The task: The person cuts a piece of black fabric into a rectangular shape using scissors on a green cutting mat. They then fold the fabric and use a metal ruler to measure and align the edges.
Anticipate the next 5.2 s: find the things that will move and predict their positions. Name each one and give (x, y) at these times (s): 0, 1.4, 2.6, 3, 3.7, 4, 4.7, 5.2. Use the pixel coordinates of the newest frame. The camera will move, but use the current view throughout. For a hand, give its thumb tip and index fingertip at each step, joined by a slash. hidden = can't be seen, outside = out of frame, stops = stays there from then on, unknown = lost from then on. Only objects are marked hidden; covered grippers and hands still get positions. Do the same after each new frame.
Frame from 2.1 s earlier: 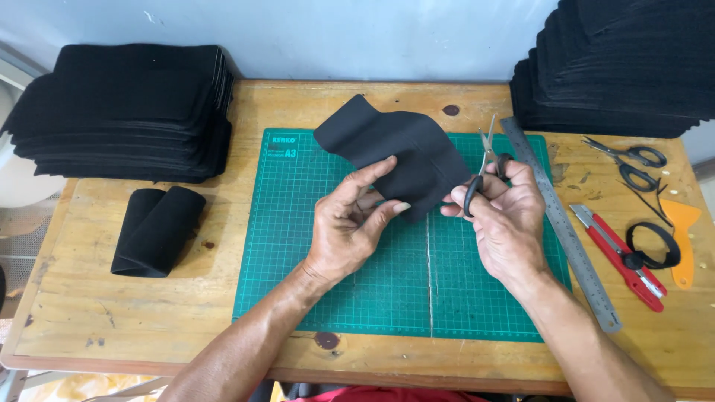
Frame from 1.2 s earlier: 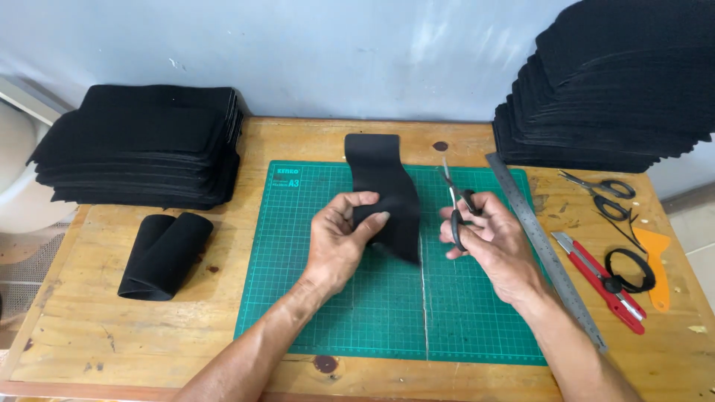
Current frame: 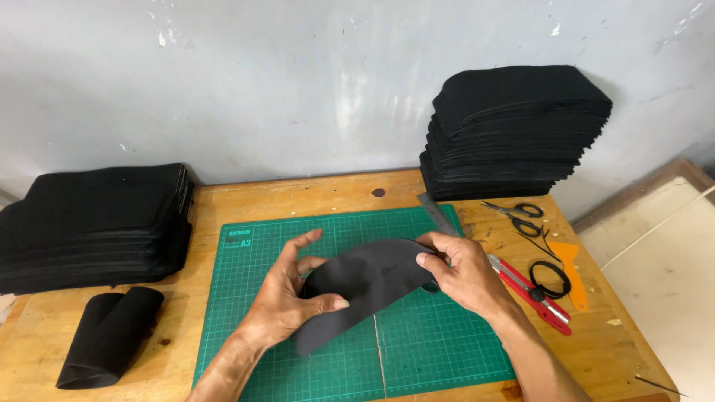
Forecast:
black fabric piece: (366, 285) (545, 91) hidden hidden hidden hidden hidden hidden
black-handled scissors with silver blades: (431, 285) (431, 285) (431, 285) (415, 260) (402, 222) stops
rolled black fabric strip: (109, 337) (109, 337) (109, 337) (109, 337) (154, 345) (218, 325) (356, 325) (400, 311)
left hand: (344, 302)/(327, 241) (477, 98)/(474, 86) (397, 139)/(386, 130) (267, 242)/(248, 220) (135, 340)/(109, 304) (220, 318)/(190, 275) (360, 350)/(345, 304) (406, 337)/(402, 288)
right hand: (420, 255)/(408, 249) (628, 90)/(627, 76) (553, 162)/(578, 123) (430, 302)/(424, 283) (328, 299)/(322, 262) (241, 395)/(215, 337) (395, 341)/(396, 319) (443, 313)/(428, 302)

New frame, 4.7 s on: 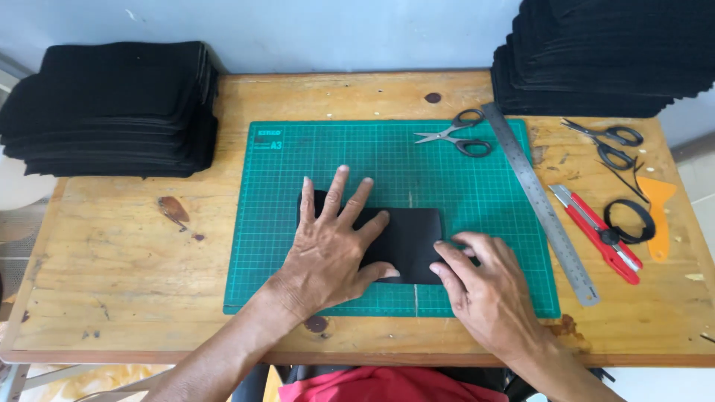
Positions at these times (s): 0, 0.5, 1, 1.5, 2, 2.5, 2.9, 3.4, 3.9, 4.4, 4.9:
rolled black fabric strip: (391, 243) (441, 235) (454, 200) (458, 231) (461, 229) (463, 226) (438, 214) stops
left hand: (393, 269)/(381, 221) (444, 263)/(448, 211) (439, 242)/(451, 175) (445, 276)/(459, 202) (446, 276)/(460, 203) (473, 260)/(457, 208) (495, 256)/(514, 208) (495, 259)/(516, 215) (500, 261)/(520, 213) stops
right hand: (433, 265)/(437, 244) (491, 243)/(476, 230) (524, 208)/(512, 196) (523, 241)/(509, 227) (525, 253)/(513, 225) (526, 253)/(513, 226) (525, 255)/(518, 224) (531, 255)/(521, 227) (527, 248)/(525, 225) (527, 252)/(517, 228) (526, 252)/(517, 226)

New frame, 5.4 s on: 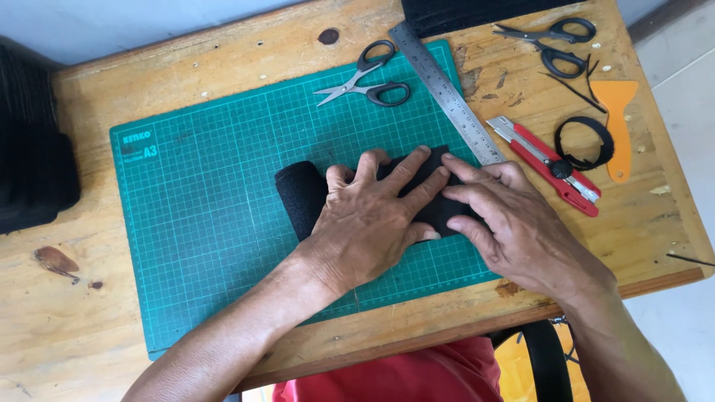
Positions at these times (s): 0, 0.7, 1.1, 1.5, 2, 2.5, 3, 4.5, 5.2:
rolled black fabric strip: (355, 197) (337, 219) (313, 226) (313, 221) (309, 223) (323, 214) (327, 215) (328, 213) (313, 223)
left hand: (437, 234)/(445, 169) (280, 272)/(292, 227) (234, 302)/(196, 280) (207, 273)/(227, 243) (217, 283)/(230, 249) (312, 252)/(250, 235) (279, 259)/(334, 227) (285, 257)/(312, 226) (265, 269)/(237, 245)
right hand: (451, 224)/(445, 193) (444, 227)/(424, 193) (442, 225)/(425, 193) (440, 224)/(423, 191) (442, 225)/(425, 195) (443, 225)/(427, 192) (445, 232)/(405, 217) (463, 223)/(443, 201) (464, 219)/(444, 195)

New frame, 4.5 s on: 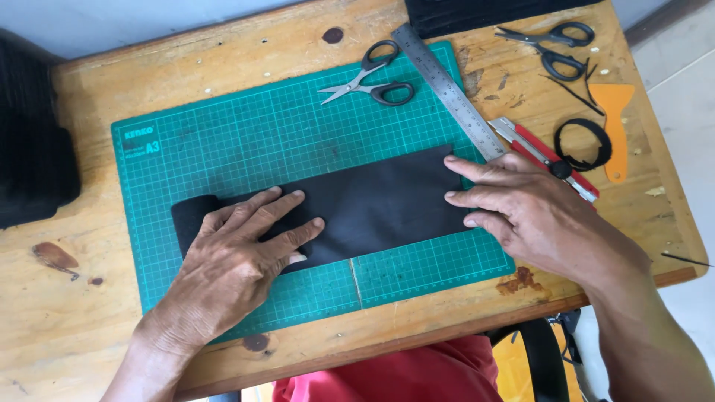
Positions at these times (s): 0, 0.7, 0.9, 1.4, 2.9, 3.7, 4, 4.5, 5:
rolled black fabric strip: (335, 212) (319, 222) (317, 221) (314, 222) (323, 220) (309, 224) (301, 224) (279, 232) (254, 231)
metal ruler: (464, 112) (464, 112) (464, 112) (464, 112) (464, 112) (464, 112) (464, 112) (470, 115) (480, 144)
left hand: (292, 255)/(318, 224) (271, 268)/(243, 243) (278, 272)/(247, 240) (270, 272)/(250, 233) (256, 278)/(245, 238) (250, 273)/(249, 234) (250, 272)/(249, 234) (251, 275)/(247, 237) (250, 276)/(236, 250)
right hand: (468, 223)/(448, 201) (468, 219)/(449, 196) (466, 219)/(445, 197) (470, 220)/(451, 204) (469, 221)/(448, 195) (464, 224)/(440, 206) (462, 226)/(439, 206) (507, 176)/(519, 156) (497, 186)/(508, 172)

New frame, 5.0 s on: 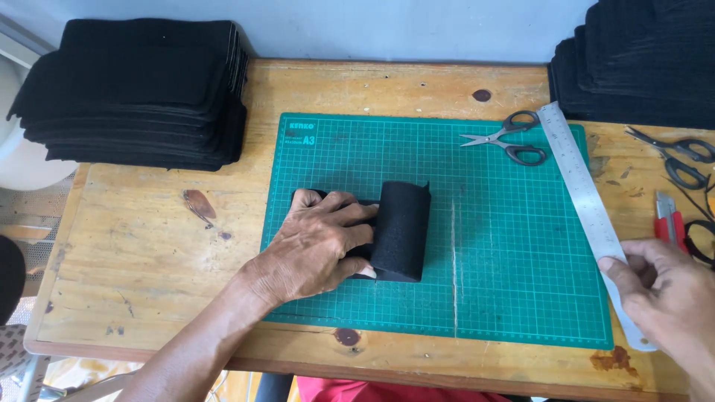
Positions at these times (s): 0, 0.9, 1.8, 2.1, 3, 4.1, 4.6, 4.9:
rolled black fabric strip: (385, 232) (408, 197) (411, 232) (412, 237) (430, 240) (419, 240) stops
metal ruler: (592, 218) (373, 207) (390, 229) (380, 229) (370, 229) stops
left hand: (369, 271)/(364, 244) (352, 255)/(355, 240) (387, 283)/(405, 221) (381, 279)/(389, 221) (375, 272)/(367, 229) (374, 254)/(367, 230) (370, 249)/(363, 233) (366, 246)/(368, 202)
right hand: (607, 260)/(618, 250) (356, 228)/(322, 220) (398, 274)/(403, 233) (431, 274)/(434, 232) (488, 258)/(536, 247) (463, 263)/(510, 232) stops

